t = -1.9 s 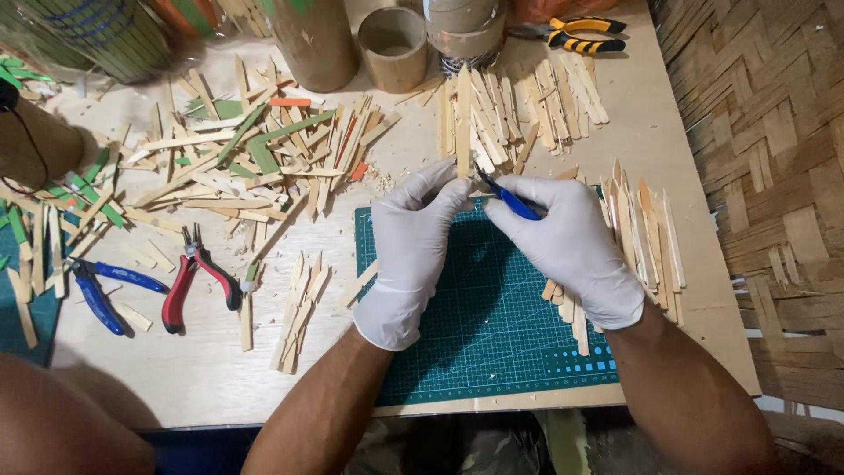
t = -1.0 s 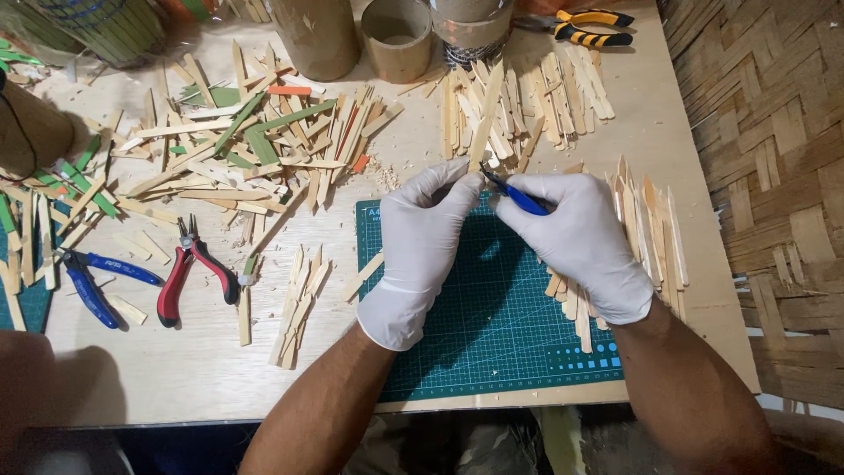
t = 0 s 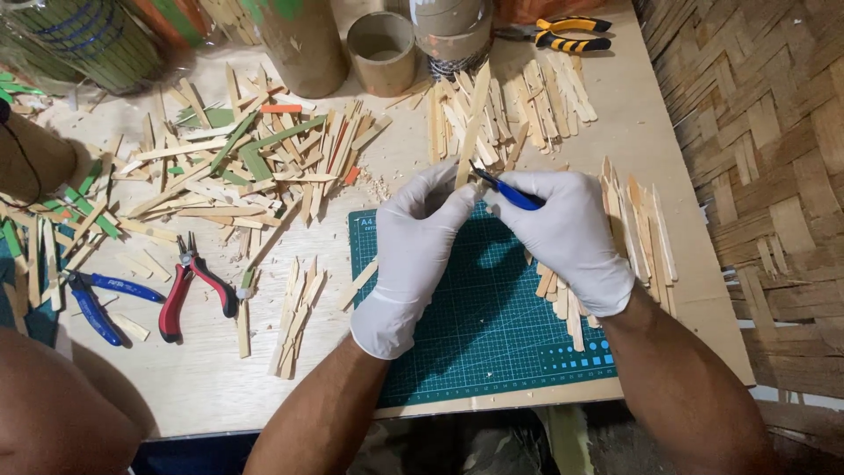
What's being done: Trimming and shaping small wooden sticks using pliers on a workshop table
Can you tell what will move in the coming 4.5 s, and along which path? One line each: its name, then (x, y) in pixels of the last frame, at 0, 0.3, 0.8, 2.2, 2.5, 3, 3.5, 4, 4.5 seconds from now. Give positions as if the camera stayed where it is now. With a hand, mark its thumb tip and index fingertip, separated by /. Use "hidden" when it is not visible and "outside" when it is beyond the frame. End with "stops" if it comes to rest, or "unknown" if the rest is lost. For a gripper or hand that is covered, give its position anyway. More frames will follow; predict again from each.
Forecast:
pointed wooden craft stick: (472, 127) (468, 125) (467, 122) (468, 132) (467, 127) (470, 131) (472, 129) (461, 136) (454, 141)
left hand: (490, 185)/(473, 158) (473, 183)/(461, 162) (470, 181)/(448, 146) (467, 191)/(464, 173) (468, 186)/(466, 167) (468, 187)/(463, 171) (474, 186)/(469, 172) (462, 171)/(458, 164) (456, 175)/(453, 173)
right hand: (482, 194)/(486, 175) (474, 200)/(475, 185) (476, 203)/(481, 184) (476, 213)/(477, 184) (469, 213)/(471, 184) (475, 212)/(478, 187) (477, 201)/(479, 186) (488, 201)/(491, 198) (488, 201)/(498, 205)

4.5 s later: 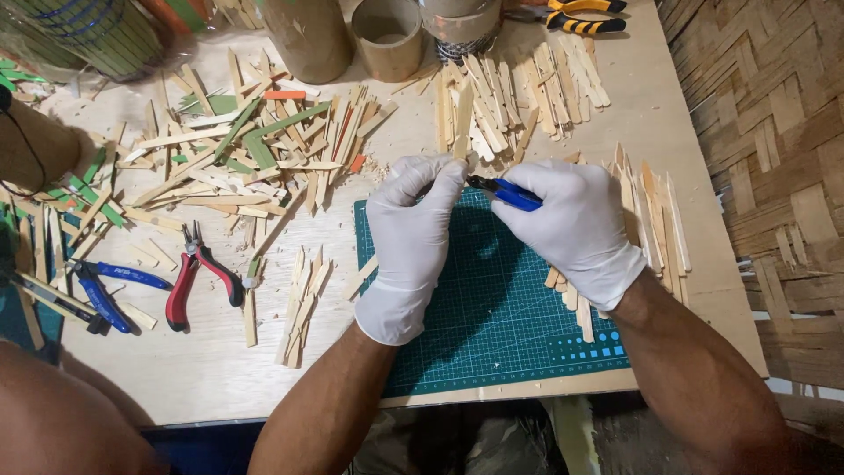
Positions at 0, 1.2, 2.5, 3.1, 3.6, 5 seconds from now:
blue-handled cutting pliers: (506, 191) (541, 152) (514, 186) (515, 190) (517, 189) (574, 126)
pointed wooden craft stick: (463, 127) (493, 146) (489, 143) (499, 154) (498, 156) (521, 137)
left hand: (465, 163)/(462, 161) (476, 161)/(475, 158) (455, 164)/(445, 170) (465, 175)/(453, 174) (474, 177)/(458, 176) (489, 166)/(483, 168)
right hand: (498, 190)/(508, 194) (485, 159)/(496, 166) (487, 206)/(492, 179) (492, 210)/(494, 189) (491, 201)/(500, 196) (517, 147)/(526, 146)

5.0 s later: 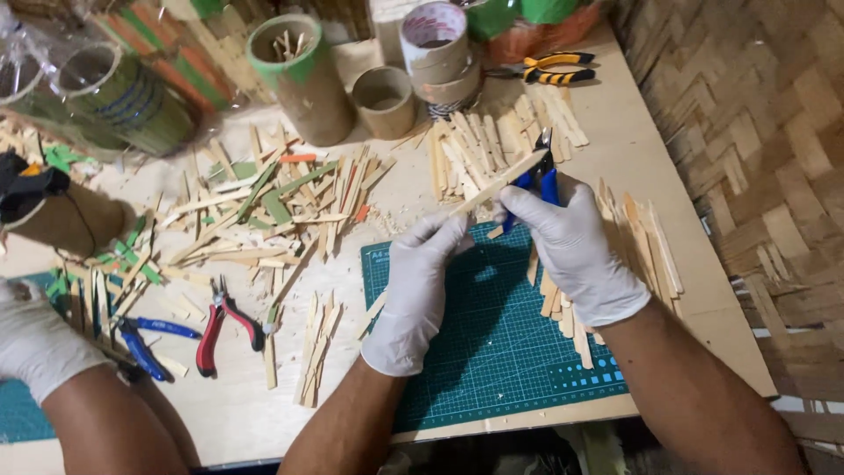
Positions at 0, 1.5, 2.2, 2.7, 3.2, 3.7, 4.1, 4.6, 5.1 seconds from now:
blue-handled cutting pliers: (543, 172) (514, 214) (500, 216) (494, 227) (489, 233) (505, 204) (493, 220) (495, 226) (493, 228)
pointed wooden craft stick: (498, 183) (415, 197) (409, 194) (401, 194) (429, 204) (455, 177) (441, 161) (459, 164) (462, 166)
left hand: (473, 211)/(469, 212) (424, 193)/(420, 207) (413, 190)/(413, 203) (402, 189)/(405, 203) (440, 203)/(435, 217) (473, 219)/(468, 210) (448, 206)/(448, 202) (456, 215)/(449, 197) (458, 216)/(455, 203)
right hand: (495, 193)/(504, 191) (475, 209)/(482, 189) (474, 230)/(475, 223) (465, 234)/(468, 222) (471, 222)/(470, 215) (461, 221)/(471, 215) (462, 226)/(467, 228) (470, 234)/(475, 210) (471, 240)/(474, 214)

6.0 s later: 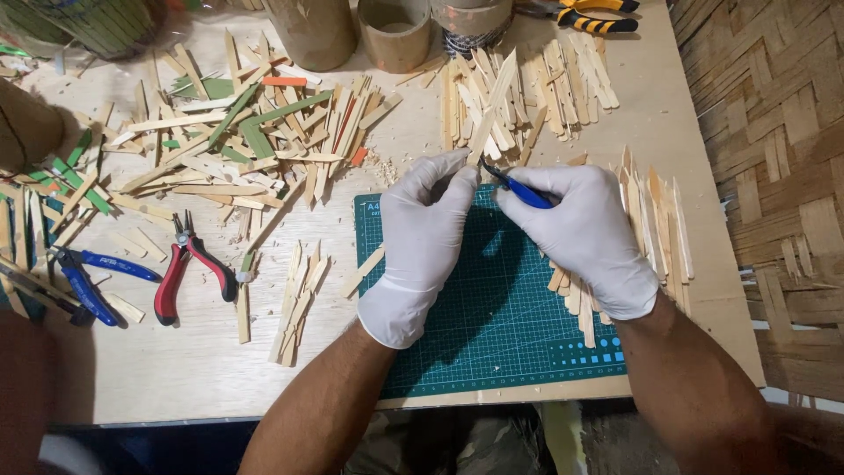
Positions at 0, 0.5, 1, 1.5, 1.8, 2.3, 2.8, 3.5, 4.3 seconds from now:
blue-handled cutting pliers: (518, 189) (520, 188) (522, 189) (524, 187) (521, 186) (522, 188) (524, 191) (540, 170) (576, 160)
pointed wooden craft stick: (492, 111) (493, 112) (492, 111) (492, 110) (490, 110) (491, 111) (492, 111) (498, 112) (520, 132)
left hand: (476, 169)/(474, 152) (476, 172)/(474, 153) (480, 172)/(478, 156) (478, 173)/(473, 158) (480, 170)/(474, 158) (483, 170)/(477, 158) (483, 174)/(477, 159) (477, 168)/(478, 152) (471, 148)/(491, 150)
right hand: (493, 199)/(499, 169) (495, 197)/(500, 172) (497, 195)/(502, 171) (500, 187)/(502, 181) (500, 186)/(504, 190) (503, 188)/(508, 199) (507, 190)/(515, 207) (508, 173)/(509, 149) (551, 143)/(552, 132)

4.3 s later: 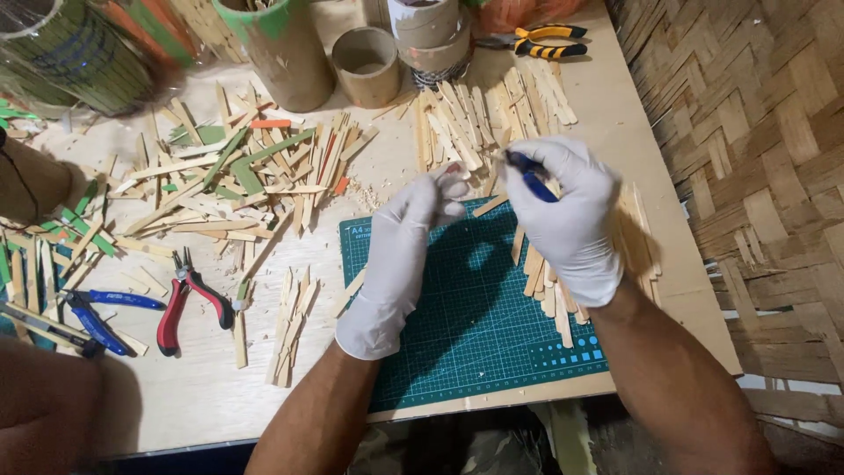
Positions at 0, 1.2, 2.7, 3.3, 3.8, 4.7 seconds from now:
blue-handled cutting pliers: (530, 174) (477, 206) (481, 204) (483, 204) (483, 203) (531, 156)
pointed wooden craft stick: (479, 153) (434, 163) (439, 166) (442, 165) (442, 165) (489, 187)
left hand: (434, 171)/(457, 171) (437, 185)/(433, 166) (445, 190)/(438, 170) (447, 191)/(438, 172) (447, 192)/(436, 172) (480, 210)/(477, 192)
right hand: (508, 161)/(505, 151) (456, 208)/(459, 191) (457, 205)/(459, 189) (465, 207)/(466, 201) (472, 204)/(472, 211) (484, 167)/(496, 168)

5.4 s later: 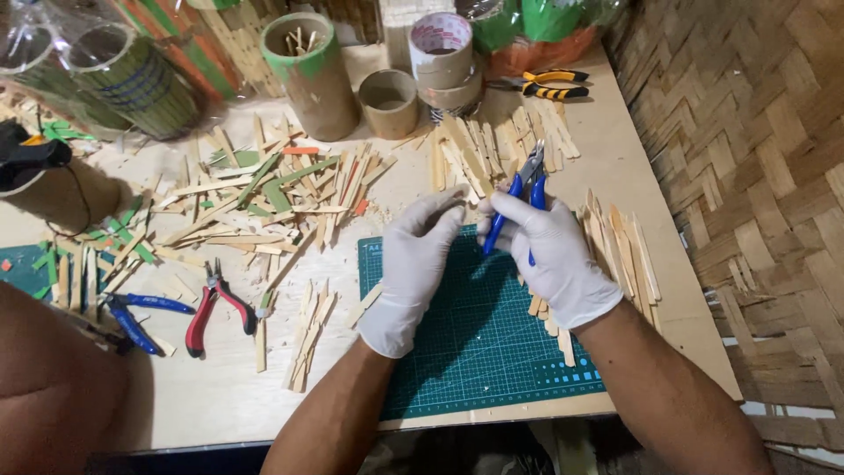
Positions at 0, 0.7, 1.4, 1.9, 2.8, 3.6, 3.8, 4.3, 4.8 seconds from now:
blue-handled cutting pliers: (524, 193) (495, 212) (531, 181) (536, 175) (571, 161) (570, 178) (582, 186) (626, 197) (582, 232)
pointed wooden craft stick: (468, 157) (449, 170) (392, 158) (313, 330) hidden (321, 322) (316, 322) (319, 318) (345, 179)
left hand: (467, 207)/(461, 187) (455, 202)/(452, 203) (400, 214)/(392, 202) (290, 373)/(294, 367) (258, 344)/(269, 328) (305, 364)/(299, 355) (302, 367)/(291, 356) (311, 351)/(301, 348) (367, 232)/(373, 231)
right hand: (480, 194)/(491, 189) (470, 204)/(471, 205) (519, 170)/(515, 173) (520, 177)/(507, 173) (547, 161)/(549, 166) (556, 178)/(553, 177) (575, 195)/(570, 188) (603, 222)/(636, 236) (573, 265)/(599, 263)

